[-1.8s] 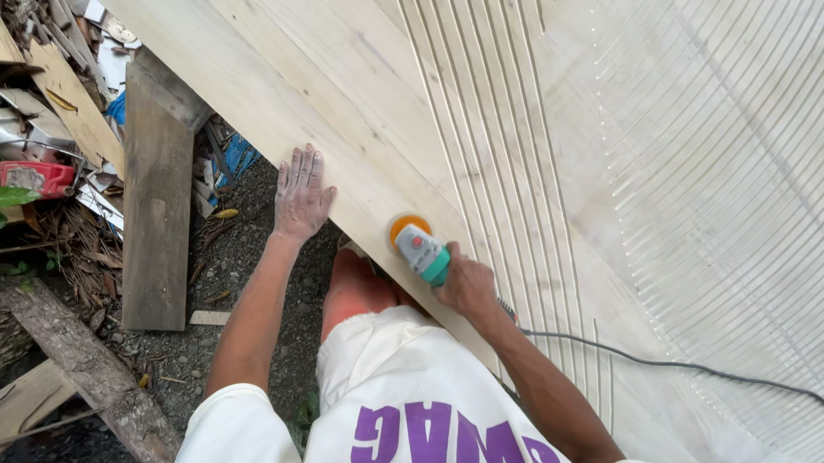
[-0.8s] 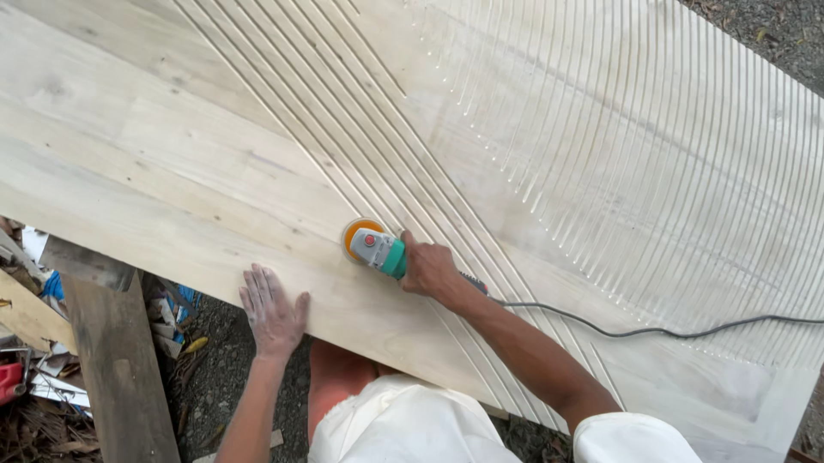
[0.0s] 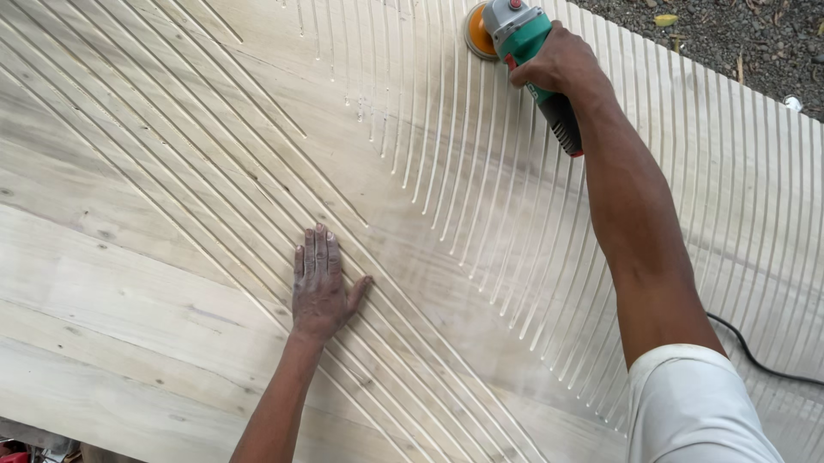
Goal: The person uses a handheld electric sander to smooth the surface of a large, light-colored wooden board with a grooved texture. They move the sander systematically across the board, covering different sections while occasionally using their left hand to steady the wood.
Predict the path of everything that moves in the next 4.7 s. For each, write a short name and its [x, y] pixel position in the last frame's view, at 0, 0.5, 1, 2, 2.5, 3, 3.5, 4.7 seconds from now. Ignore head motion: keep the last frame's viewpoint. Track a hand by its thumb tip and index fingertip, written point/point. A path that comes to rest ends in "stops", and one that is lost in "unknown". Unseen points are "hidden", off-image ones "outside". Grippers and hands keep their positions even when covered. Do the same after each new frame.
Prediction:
green and grey corded electric sander: [525, 42] [508, 76] [514, 38] outside outside outside outside outside
left hand: [370, 277]/[328, 234] [365, 270]/[323, 229] [350, 271]/[321, 236] outside outside outside outside outside
right hand: [521, 83]/[554, 36] [508, 116]/[537, 64] [492, 43]/[512, 5] outside outside outside outside outside

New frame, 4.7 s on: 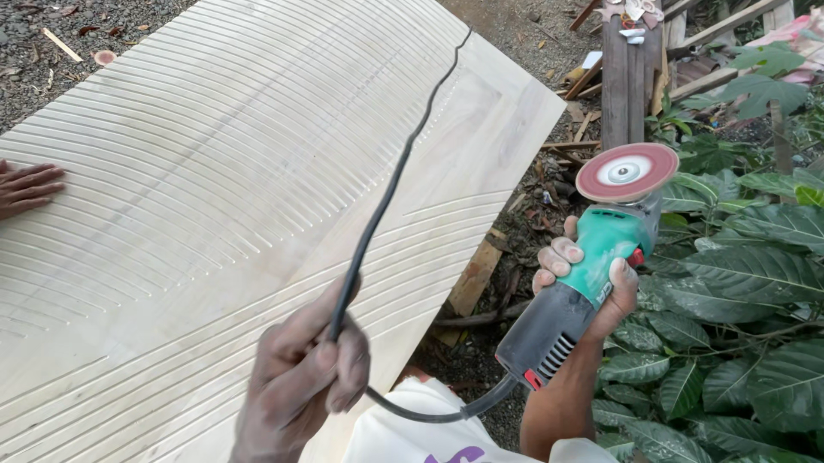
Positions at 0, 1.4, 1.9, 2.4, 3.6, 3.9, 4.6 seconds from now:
green and grey corded electric sander: [600, 255] [279, 356] [245, 377] [304, 376] outside outside outside
left hand: [334, 345]/[355, 283] [321, 399]/[303, 370] [312, 387]/[285, 363] [374, 424]/[327, 407] [301, 461]/[314, 433] outside outside
right hand: [619, 266]/[568, 229] [279, 387]/[263, 348] [237, 394]/[231, 351] [301, 394]/[287, 356] outside/[271, 442] outside outside

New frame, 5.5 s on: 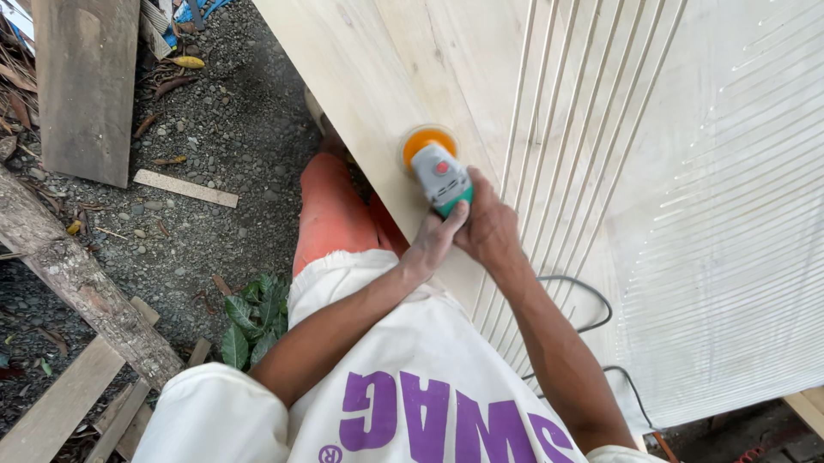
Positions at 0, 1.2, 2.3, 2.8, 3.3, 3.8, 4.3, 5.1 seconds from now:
green and grey corded electric sander: [447, 184] [444, 150] [344, 39] [509, 255] [511, 178] outside outside outside
left hand: [463, 205]/[468, 198] [449, 182]/[442, 174] [344, 65]/[359, 64] [509, 276]/[478, 246] [511, 198]/[480, 179] outside outside outside
right hand: [444, 215]/[475, 169] [428, 180]/[470, 156] [331, 81]/[384, 58] [487, 249]/[514, 268] [486, 178]/[519, 192] outside outside outside

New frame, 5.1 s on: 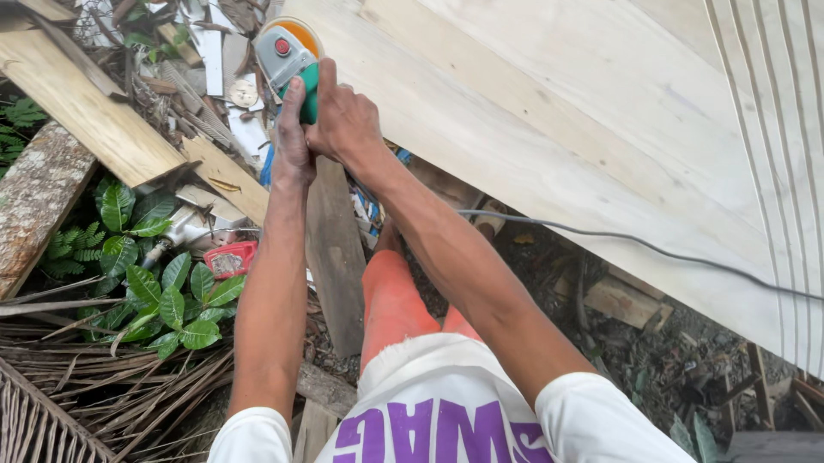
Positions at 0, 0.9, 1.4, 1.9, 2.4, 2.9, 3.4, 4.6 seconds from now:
green and grey corded electric sander: [295, 75] [621, 279] [582, 234] [695, 264] [548, 199] [425, 132] [296, 101] [528, 171]
left hand: [298, 94]/[322, 89] [631, 299]/[596, 284] [541, 271]/[535, 271] [657, 270]/[642, 265] [564, 224]/[556, 215] [439, 149]/[445, 145] [314, 111]/[335, 100] [536, 194]/[532, 188]
right hand: [309, 120]/[334, 75] [602, 286]/[638, 289] [572, 264]/[622, 251] [658, 266]/[707, 274] [531, 221]/[566, 204] [415, 164]/[450, 129] [322, 133]/[332, 91] [510, 190]/[548, 178]

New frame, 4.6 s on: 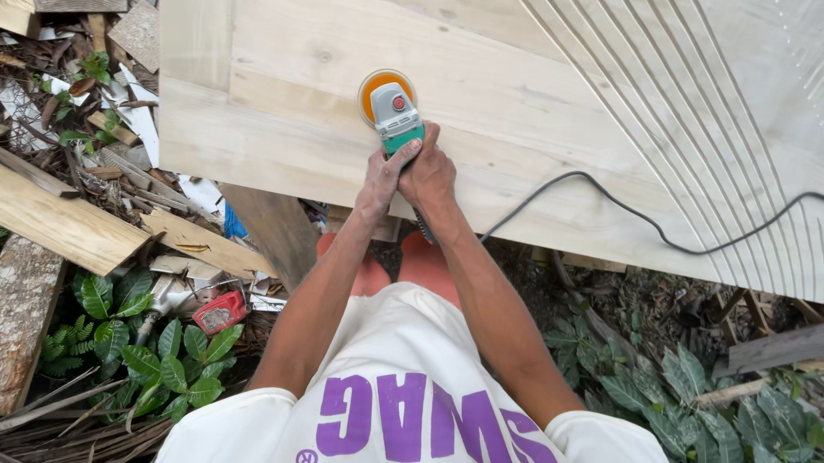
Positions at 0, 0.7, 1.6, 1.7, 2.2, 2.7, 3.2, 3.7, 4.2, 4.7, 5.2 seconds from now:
green and grey corded electric sander: [399, 126] [520, 180] [516, 165] [570, 157] [430, 112] [358, 71] [266, 55] [281, 18] [313, 139] outside [320, 204]
left hand: [411, 145]/[416, 141] [536, 203]/[526, 201] [507, 216]/[534, 227] [521, 212]/[544, 227] [436, 129]/[444, 135] [363, 83]/[378, 78] [267, 72]/[291, 56] [292, 31]/[306, 13] [325, 143]/[331, 117] outside [327, 208]/[333, 175]
right hand: [391, 150]/[421, 126] [502, 197]/[539, 184] [511, 192]/[551, 167] [549, 183]/[596, 163] [420, 145]/[456, 116] [366, 100]/[386, 65] [294, 89]/[297, 43] [309, 52]/outside [348, 146]/[332, 103] [334, 11]/outside [357, 206]/[327, 171]

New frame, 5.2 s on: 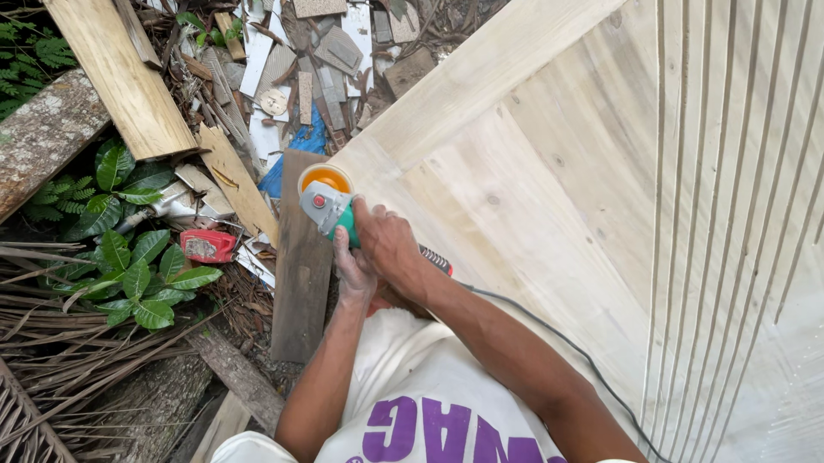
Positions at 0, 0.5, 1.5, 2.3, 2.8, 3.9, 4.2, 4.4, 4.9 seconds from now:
green and grey corded electric sander: [336, 216] [442, 136] [573, 99] [774, 23] [519, 145] [566, 114] [540, 120] [628, 58] [606, 200]
left hand: [340, 226]/[364, 202] [451, 150]/[462, 143] [586, 119]/[592, 118] [816, 32]/[766, 72] [532, 160]/[531, 151] [408, 92]/[403, 76] [405, 98]/[394, 100] [418, 102]/[397, 82] [507, 204]/[520, 157]
right hand: [362, 243]/[365, 198] [427, 163]/[470, 129] [544, 127]/[606, 91] [722, 63]/[795, 29] [501, 182]/[551, 138] [548, 151]/[596, 114] [531, 151]/[575, 116] [595, 91]/[658, 68] [572, 212]/[625, 216]

